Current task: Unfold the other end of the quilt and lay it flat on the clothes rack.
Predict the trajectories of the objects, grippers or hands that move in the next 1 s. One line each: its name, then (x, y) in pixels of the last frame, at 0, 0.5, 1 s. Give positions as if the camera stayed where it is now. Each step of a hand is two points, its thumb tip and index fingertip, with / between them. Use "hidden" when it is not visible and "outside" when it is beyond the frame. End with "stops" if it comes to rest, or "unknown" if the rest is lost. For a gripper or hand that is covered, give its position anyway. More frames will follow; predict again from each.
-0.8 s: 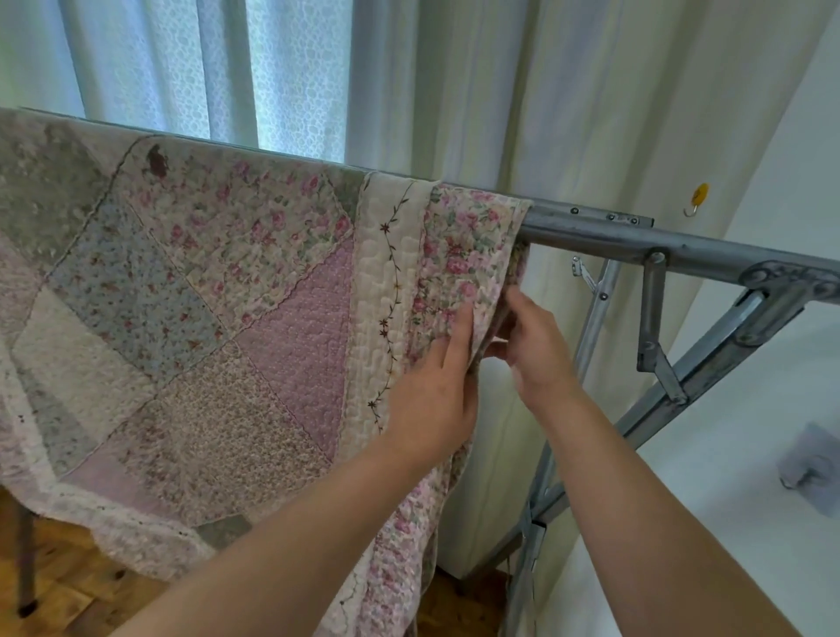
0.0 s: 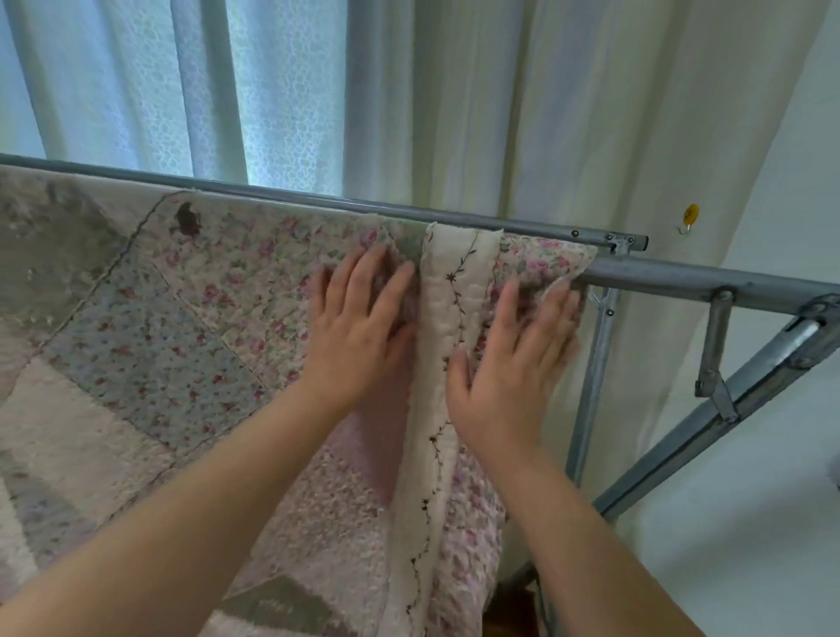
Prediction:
floral patchwork quilt: (256, 407) (199, 392) (125, 422)
left hand: (409, 313)/(402, 261) (282, 268)/(258, 205) (194, 317)/(194, 246)
right hand: (462, 344)/(521, 276) (330, 264)/(370, 213) (328, 300)/(356, 227)

